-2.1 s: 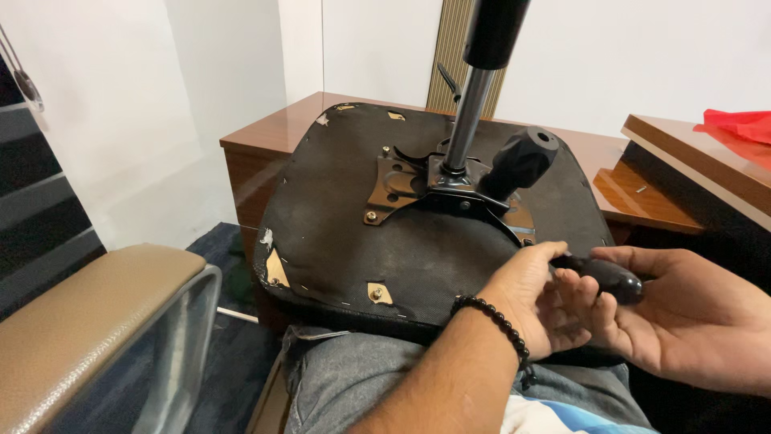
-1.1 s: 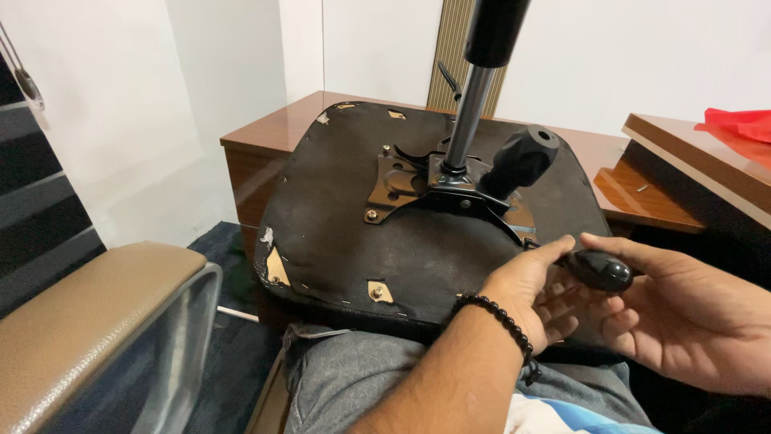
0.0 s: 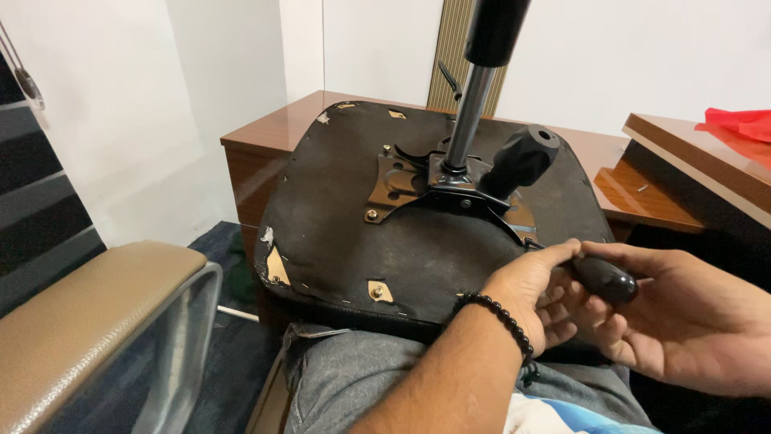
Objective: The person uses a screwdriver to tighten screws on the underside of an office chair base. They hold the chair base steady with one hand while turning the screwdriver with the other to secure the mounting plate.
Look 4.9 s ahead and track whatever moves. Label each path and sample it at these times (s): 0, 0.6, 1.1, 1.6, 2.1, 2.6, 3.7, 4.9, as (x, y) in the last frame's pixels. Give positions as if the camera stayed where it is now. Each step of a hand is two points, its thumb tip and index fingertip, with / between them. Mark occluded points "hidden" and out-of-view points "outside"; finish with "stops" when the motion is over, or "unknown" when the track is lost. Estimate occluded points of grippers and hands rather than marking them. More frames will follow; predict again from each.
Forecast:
black-handled screwdriver: (590, 272) (586, 259) (592, 259) (593, 265) (592, 271) (585, 257) (587, 267) (589, 274)
right hand: (592, 244)/(571, 282) (608, 246)/(580, 274) (618, 251)/(577, 273) (614, 248)/(585, 276) (589, 239)/(568, 271) (609, 243)/(577, 285) (602, 245)/(574, 293) (600, 261)/(568, 288)

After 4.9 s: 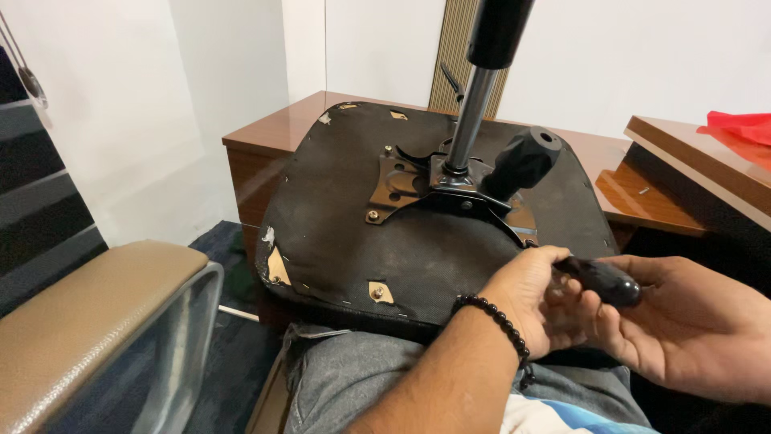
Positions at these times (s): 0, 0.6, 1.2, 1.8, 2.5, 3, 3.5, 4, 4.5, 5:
black-handled screwdriver: (590, 275) (591, 268) (592, 278) (583, 279) (584, 281) (581, 274) (578, 260) (578, 275) (589, 253) (619, 200)
black office chair seat with wheeled base: (437, 210) (437, 210) (437, 210) (437, 210) (437, 210) (437, 210) (437, 210) (442, 216) (450, 211) (468, 187)
left hand: (566, 247)/(570, 272) (567, 246)/(573, 270) (566, 253)/(567, 278) (560, 244)/(567, 274) (558, 252)/(589, 286) (557, 242)/(593, 273) (520, 219)/(499, 247) (498, 120)/(461, 95) (500, 93)/(484, 75) (516, 60)/(504, 64)
right hand: (601, 262)/(569, 289) (602, 240)/(575, 284) (594, 258)/(586, 295) (582, 255)/(583, 292) (584, 252)/(574, 292) (589, 252)/(578, 295) (592, 238)/(579, 280) (576, 250)/(560, 294) (596, 227)/(586, 256) (616, 173)/(586, 215)

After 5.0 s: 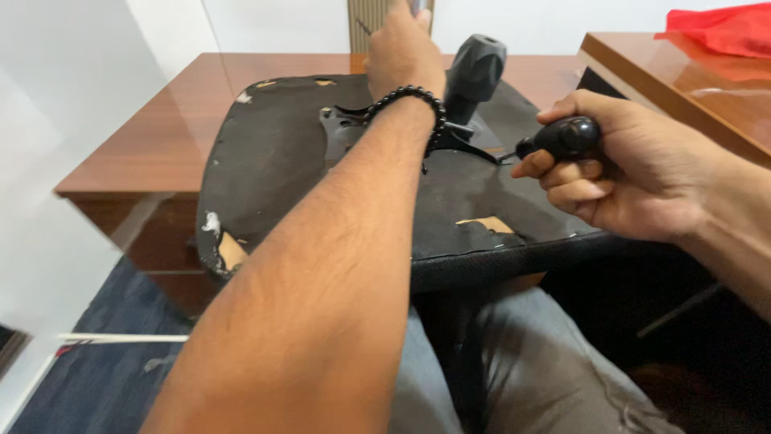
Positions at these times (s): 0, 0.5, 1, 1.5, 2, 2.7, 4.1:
black-handled screwdriver: (552, 141) (530, 151) (537, 160) (540, 149) (568, 153) (565, 147) (592, 135)
black office chair seat with wheeled base: (404, 157) (398, 167) (389, 170) (390, 164) (394, 163) (403, 124) (403, 124)
left hand: (423, 10)/(411, 17) (439, 74)/(416, 84) (487, 150)/(492, 168) (513, 188)/(496, 191) (496, 194)/(485, 189) (504, 148)/(498, 169) (591, 144)/(606, 161)
right hand: (545, 114)/(524, 162) (527, 127)/(509, 169) (534, 124)/(536, 154) (554, 127)/(547, 146) (587, 123)/(582, 152) (588, 113)/(569, 149) (644, 91)/(653, 125)

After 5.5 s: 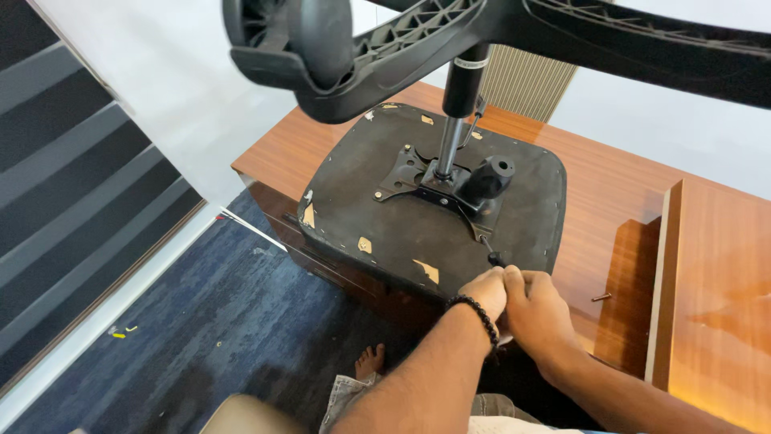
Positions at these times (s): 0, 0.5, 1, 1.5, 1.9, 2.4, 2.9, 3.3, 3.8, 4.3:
black-handled screwdriver: (499, 264) (483, 253) (491, 258) (488, 256) (486, 253) (495, 268) (501, 261) (496, 261) (501, 263) (490, 257)
left hand: (502, 269)/(519, 274) (464, 254)/(469, 270) (495, 251)/(507, 286) (487, 247)/(496, 267) (482, 257)/(497, 274) (486, 268)/(497, 280) (505, 267)/(520, 281) (482, 273)/(496, 280) (515, 259)/(529, 273) (499, 250)/(520, 266)
right hand: (510, 264)/(513, 277) (467, 250)/(449, 269) (493, 248)/(492, 263) (485, 243)/(492, 262) (480, 239)/(477, 255) (491, 279)/(511, 268) (517, 262)/(503, 289) (505, 273)/(524, 283) (515, 268)/(512, 298) (505, 266)/(510, 253)

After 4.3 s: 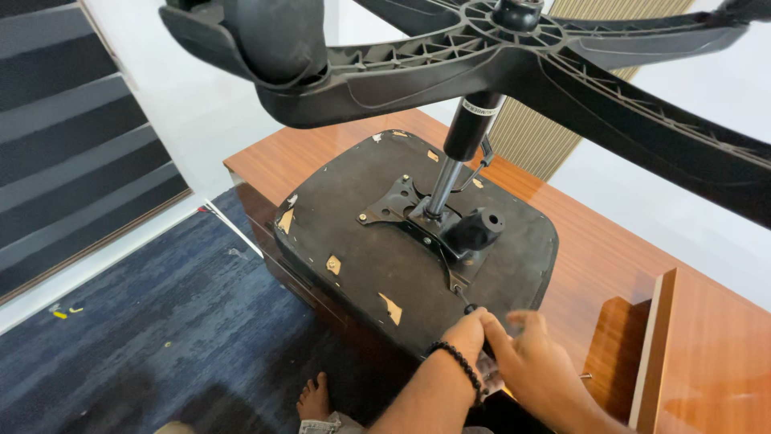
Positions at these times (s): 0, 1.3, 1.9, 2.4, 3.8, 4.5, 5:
black-handled screwdriver: (475, 316) (483, 335) (484, 329) (485, 324) (480, 336) (501, 300) (497, 298)
left hand: (485, 308)/(504, 330) (476, 337)/(490, 355) (483, 337)/(501, 354) (486, 330)/(498, 340) (480, 327)/(486, 354) (485, 283)/(501, 295) (475, 287)/(499, 294)
right hand: (488, 332)/(497, 317) (503, 345)/(491, 373) (487, 364)/(510, 350) (495, 343)/(506, 374) (494, 338)/(491, 378) (482, 297)/(508, 289) (488, 309)/(517, 294)

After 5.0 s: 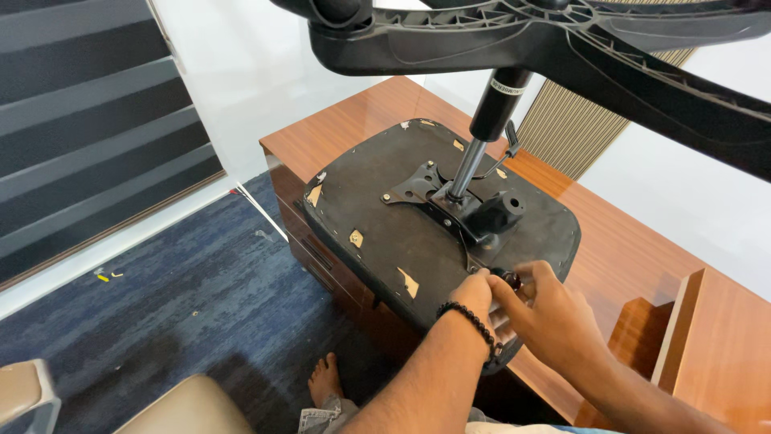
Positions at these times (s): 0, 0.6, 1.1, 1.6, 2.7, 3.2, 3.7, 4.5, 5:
black-handled screwdriver: (504, 278) (503, 277) (508, 282) (512, 273) (504, 272) (499, 278) (481, 290) (498, 295) (497, 289)
left hand: (483, 269)/(506, 277) (487, 270)/(505, 278) (497, 264)/(507, 267) (500, 258)/(510, 258) (494, 252)/(504, 259) (491, 266)/(492, 260) (473, 270)/(483, 279) (505, 303)/(505, 308) (505, 303)/(504, 289)
right hand: (494, 284)/(524, 274) (496, 290)/(507, 257) (505, 296)/(505, 263) (516, 283)/(514, 253) (508, 285)/(504, 255) (493, 289)/(512, 273) (475, 301)/(496, 287) (490, 316)/(501, 298) (484, 322)/(496, 294)

